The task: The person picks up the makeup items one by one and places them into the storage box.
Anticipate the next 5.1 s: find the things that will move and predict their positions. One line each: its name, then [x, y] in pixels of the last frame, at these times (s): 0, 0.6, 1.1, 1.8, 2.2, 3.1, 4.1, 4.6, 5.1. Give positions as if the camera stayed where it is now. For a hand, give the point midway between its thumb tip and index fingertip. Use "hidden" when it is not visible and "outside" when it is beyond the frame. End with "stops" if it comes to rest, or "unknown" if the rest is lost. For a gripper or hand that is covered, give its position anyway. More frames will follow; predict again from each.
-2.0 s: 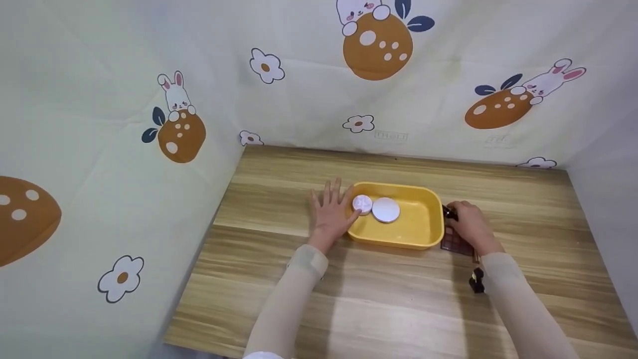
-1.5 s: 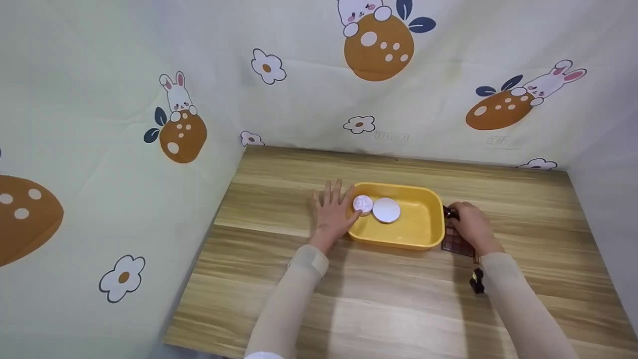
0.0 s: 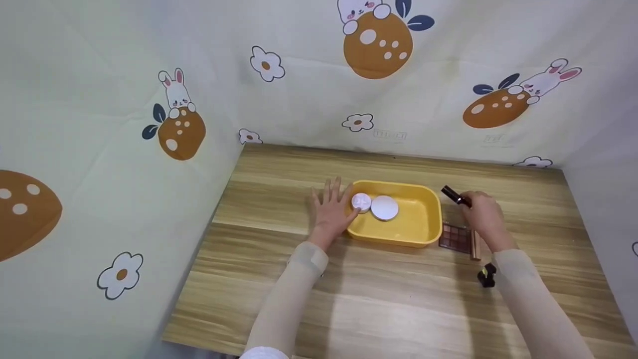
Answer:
black lipstick tube: [456, 196] [444, 194] [428, 196] [409, 203] [397, 205] [379, 217] [377, 224] [374, 223] [372, 222]
right hand: [458, 204] [446, 200] [432, 201] [412, 207] [400, 212] [380, 226] [376, 213] [370, 216] [366, 219]

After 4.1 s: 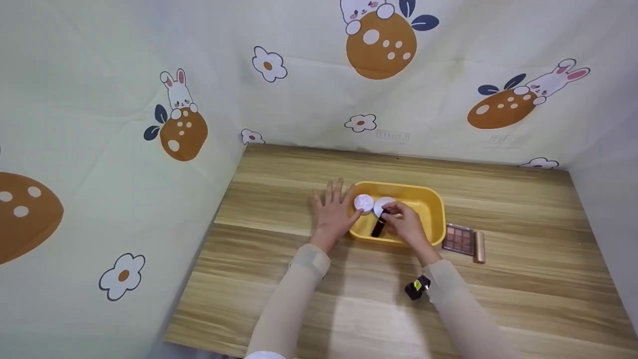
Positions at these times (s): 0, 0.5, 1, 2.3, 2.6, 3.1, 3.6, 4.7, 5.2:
right hand: [379, 215] [373, 218] [368, 220] [379, 221] [383, 220] [388, 221] [403, 219] [434, 218] [445, 221]

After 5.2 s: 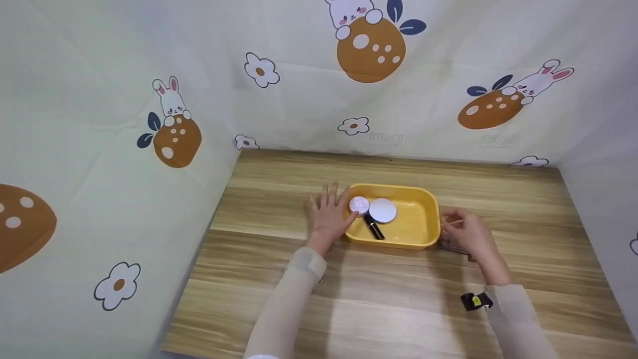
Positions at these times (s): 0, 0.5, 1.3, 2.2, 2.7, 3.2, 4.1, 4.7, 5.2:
right hand: [439, 221] [442, 229] [446, 239] [451, 239] [454, 239] [446, 240] [444, 240] [447, 239] [453, 232]

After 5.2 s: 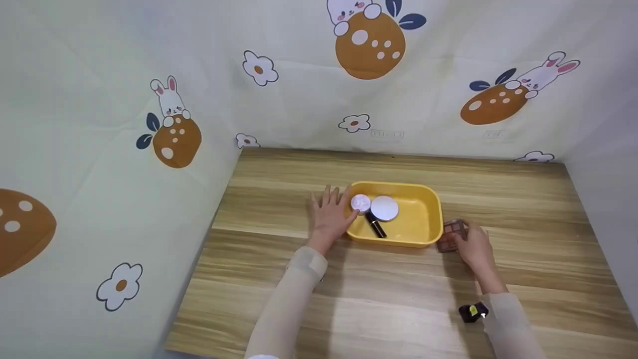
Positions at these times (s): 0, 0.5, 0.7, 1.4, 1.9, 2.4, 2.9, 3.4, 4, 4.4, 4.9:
square eyeshadow palette: [452, 235] [450, 236] [450, 235] [456, 230] [463, 217] [460, 205] [447, 202] [434, 204] [427, 207] [422, 208] [416, 209]
right hand: [456, 229] [454, 230] [455, 230] [465, 226] [475, 214] [472, 204] [458, 199] [443, 198] [433, 198] [426, 200] [418, 199]

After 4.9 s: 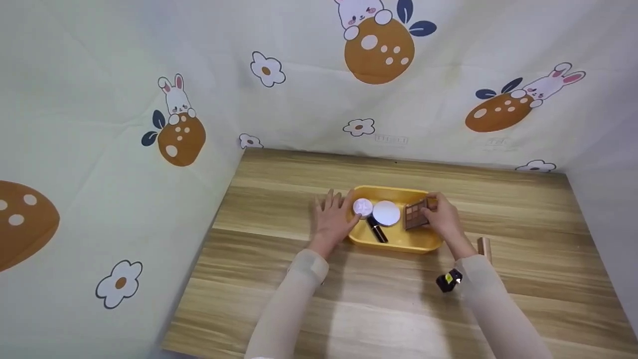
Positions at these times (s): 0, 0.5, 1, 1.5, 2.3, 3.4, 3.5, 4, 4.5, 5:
right hand: [421, 205] [417, 206] [413, 209] [411, 208] [408, 212] [403, 224] [403, 222] [408, 218] [413, 215] [430, 212]

